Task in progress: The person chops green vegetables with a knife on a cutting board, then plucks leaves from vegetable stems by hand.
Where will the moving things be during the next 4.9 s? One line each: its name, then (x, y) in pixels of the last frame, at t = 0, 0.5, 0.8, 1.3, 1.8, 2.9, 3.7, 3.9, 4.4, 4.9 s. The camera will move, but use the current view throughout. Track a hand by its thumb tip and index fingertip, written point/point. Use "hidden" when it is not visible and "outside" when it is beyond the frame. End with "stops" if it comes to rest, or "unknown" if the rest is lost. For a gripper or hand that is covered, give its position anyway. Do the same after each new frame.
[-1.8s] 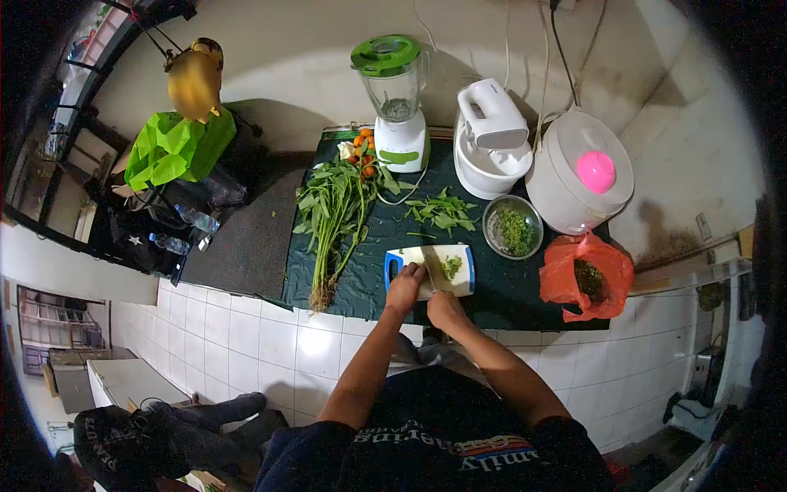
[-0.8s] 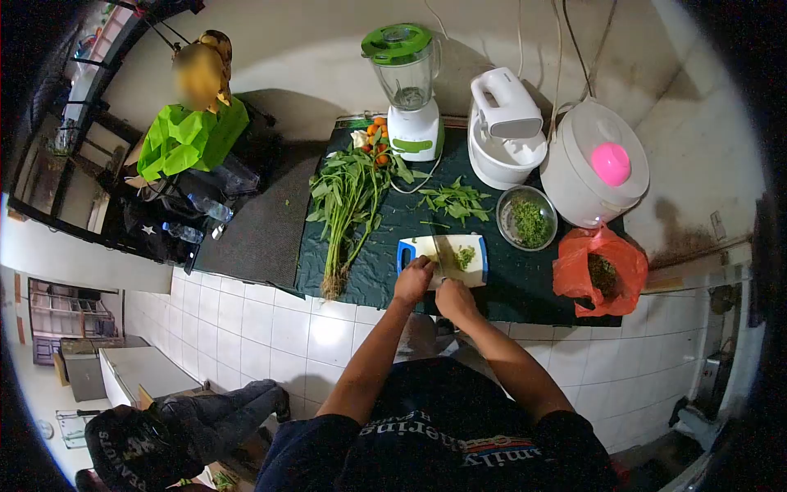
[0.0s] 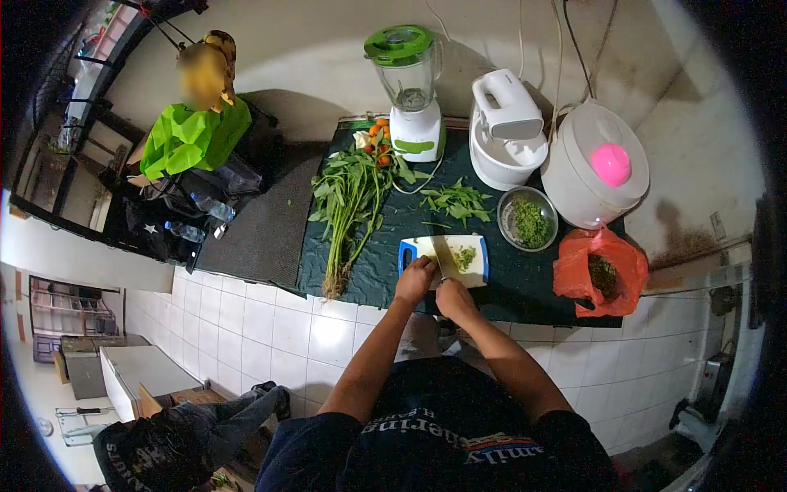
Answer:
large kitchen knife: (439, 260) (439, 259) (440, 269) (437, 263) (435, 264) (431, 270) (429, 264) stops
right hand: (442, 289)/(444, 291) (439, 286)/(444, 293) (440, 294)/(446, 299) (443, 293)/(445, 297) (443, 293)/(444, 294) (427, 296)/(436, 304) (428, 291)/(433, 298) (425, 294)/(435, 302) stops

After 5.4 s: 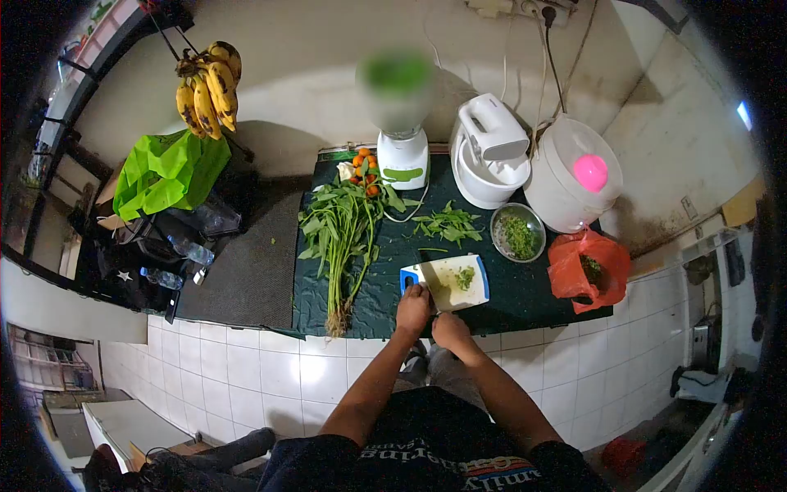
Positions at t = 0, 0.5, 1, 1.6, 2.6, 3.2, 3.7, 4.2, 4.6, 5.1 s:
large kitchen knife: (432, 294) (430, 295) (457, 294) (453, 312) (459, 294) (464, 276) (465, 287) (464, 290) (478, 294) (489, 242)
green vegetable stem: (433, 250) (433, 250) (433, 250) (434, 241) (423, 267) (472, 298) (464, 295) (472, 297) (459, 272) (471, 267)
left hand: (429, 299)/(426, 294) (427, 300)/(424, 297) (427, 278)/(429, 272) (435, 243)/(435, 242) (419, 258)/(429, 261) (476, 303)/(481, 289) (471, 302)/(471, 289) (475, 309)/(477, 298) (453, 274)/(461, 275) (463, 269)/(469, 263)
right hand: (434, 320)/(440, 325) (436, 320)/(440, 323) (457, 320)/(462, 329) (459, 339)/(470, 339) (467, 310)/(477, 319) (483, 307)/(498, 307) (482, 316)/(497, 314) (479, 322)/(495, 320) (490, 315)/(500, 324) (518, 279)/(507, 297)

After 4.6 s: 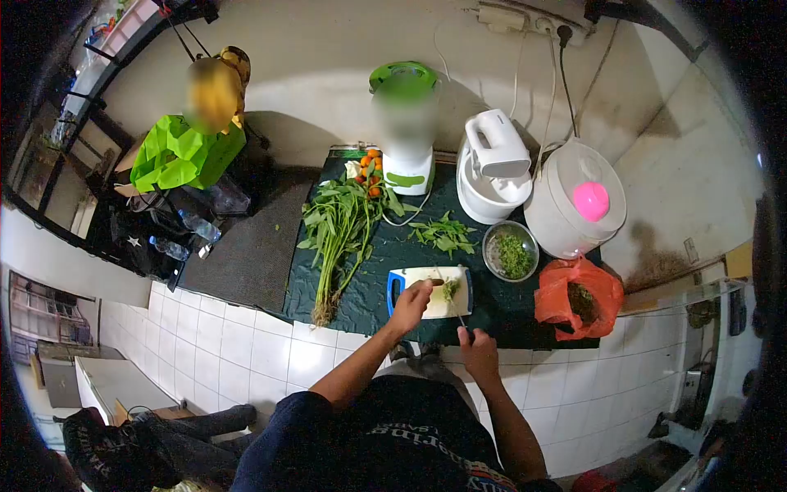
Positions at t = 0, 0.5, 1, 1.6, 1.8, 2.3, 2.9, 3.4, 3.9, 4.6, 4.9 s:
large kitchen knife: (455, 306) (460, 259) (453, 243) (453, 228) (451, 228) (449, 232) (448, 239) (438, 251) (438, 255) (440, 260) (439, 262)
green vegetable stem: (439, 283) (444, 280) (446, 273) (450, 266) (450, 266) (445, 270) (446, 276) (439, 281) (437, 282) (438, 288) (437, 291)
left hand: (431, 284)/(441, 285) (435, 281)/(443, 276) (441, 270)/(451, 265) (445, 263)/(453, 258) (442, 263)/(450, 260) (436, 269)/(445, 265) (439, 275)/(448, 271) (438, 283)/(437, 274) (444, 294)/(443, 274) (446, 305)/(445, 280) (438, 299)/(437, 280)
right hand: (462, 328)/(473, 339) (482, 299)/(471, 315) (474, 291)/(459, 282) (474, 279)/(459, 271) (471, 279)/(457, 272) (469, 284)/(454, 273) (470, 291)/(456, 279) (459, 310)/(452, 287) (464, 320)/(453, 291) (463, 331)/(456, 296) (461, 333)/(453, 299)

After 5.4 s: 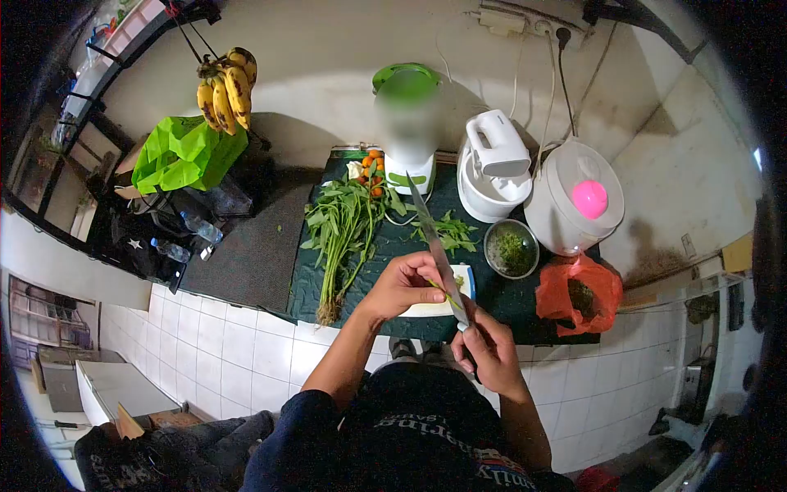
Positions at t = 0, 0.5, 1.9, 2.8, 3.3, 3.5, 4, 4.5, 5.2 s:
large kitchen knife: (443, 263) (441, 259) (431, 255) (426, 266) (414, 266) (436, 268) (485, 305) (471, 313) (461, 321)
green vegetable stem: (446, 293) (446, 293) (444, 292) (447, 305) (443, 316) (435, 297) (407, 289) (411, 279) (432, 279)
left hand: (444, 300)/(444, 276) (440, 293)/(437, 276) (433, 287)/(433, 267) (429, 297)/(437, 266) (428, 306)/(442, 274) (421, 292)/(429, 264) (410, 286)/(404, 282) (411, 285)/(410, 276) (433, 286)/(430, 284)
right hand: (465, 329)/(456, 297) (462, 325)/(454, 293) (453, 318)/(446, 285) (449, 324)/(438, 294) (441, 325)/(434, 296) (454, 318)/(449, 287) (490, 328)/(490, 316) (476, 338)/(475, 327) (465, 350)/(470, 342)

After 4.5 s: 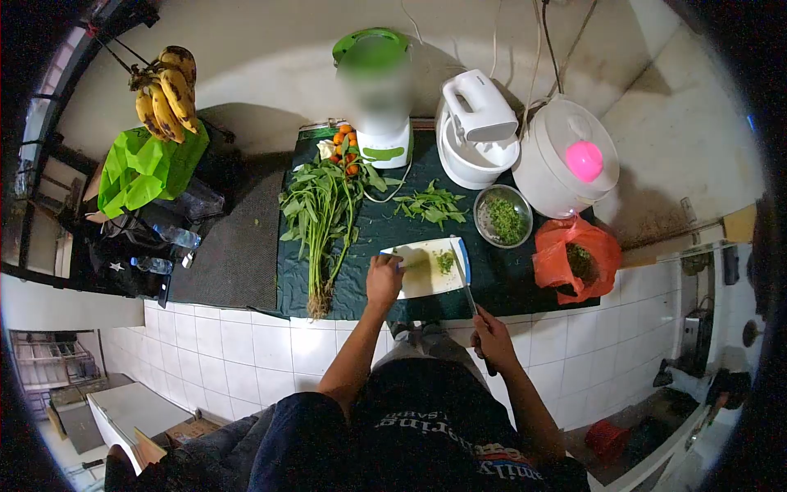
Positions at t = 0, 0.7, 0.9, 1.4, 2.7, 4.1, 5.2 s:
large kitchen knife: (469, 293) (459, 301) (456, 298) (435, 276) (448, 277) (443, 282) (440, 285)
green vegetable stem: (401, 262) (423, 258) (422, 259) (423, 265) (409, 250) (411, 251) (431, 271)
left hand: (401, 268)/(399, 258) (424, 265)/(422, 263) (421, 266)/(421, 264) (418, 271)/(423, 264) (409, 253)/(408, 251) (412, 257)/(412, 252) (429, 271)/(430, 265)
right hand: (476, 319)/(474, 306) (466, 331)/(470, 321) (459, 328)/(469, 317) (440, 302)/(445, 286) (452, 305)/(458, 291) (445, 313)/(452, 298) (441, 316)/(448, 302)

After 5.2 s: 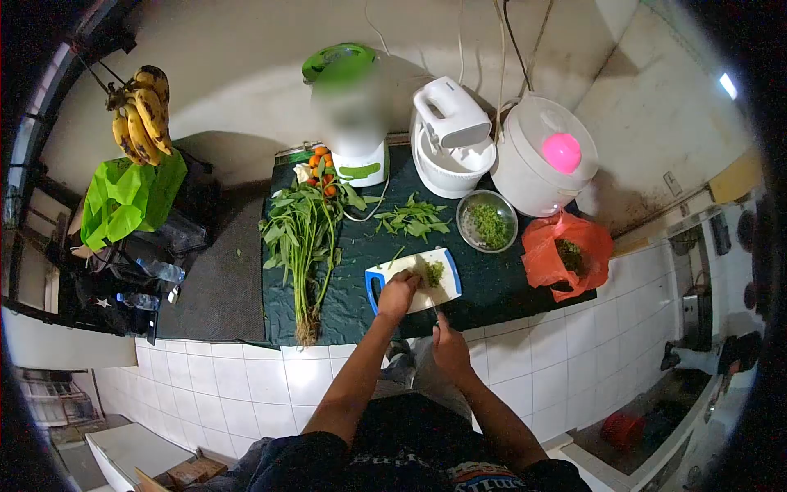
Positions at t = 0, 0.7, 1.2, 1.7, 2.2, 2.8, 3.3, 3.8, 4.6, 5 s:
left hand: (417, 285)/(418, 279) (412, 286)/(417, 280) (412, 285)/(417, 279) (413, 285)/(415, 280) (411, 284)/(415, 281) (409, 285)/(411, 283) (409, 287)/(412, 282) (409, 288)/(413, 283) (404, 295)/(410, 287) (404, 298)/(411, 287)
right hand: (435, 329)/(441, 314) (427, 324)/(437, 320) (422, 322)/(431, 320) (422, 322)/(430, 319) (418, 322)/(426, 323) (420, 309)/(431, 309) (415, 314)/(422, 313) (417, 326)/(427, 325) (416, 322)/(426, 315) (413, 321)/(426, 311)

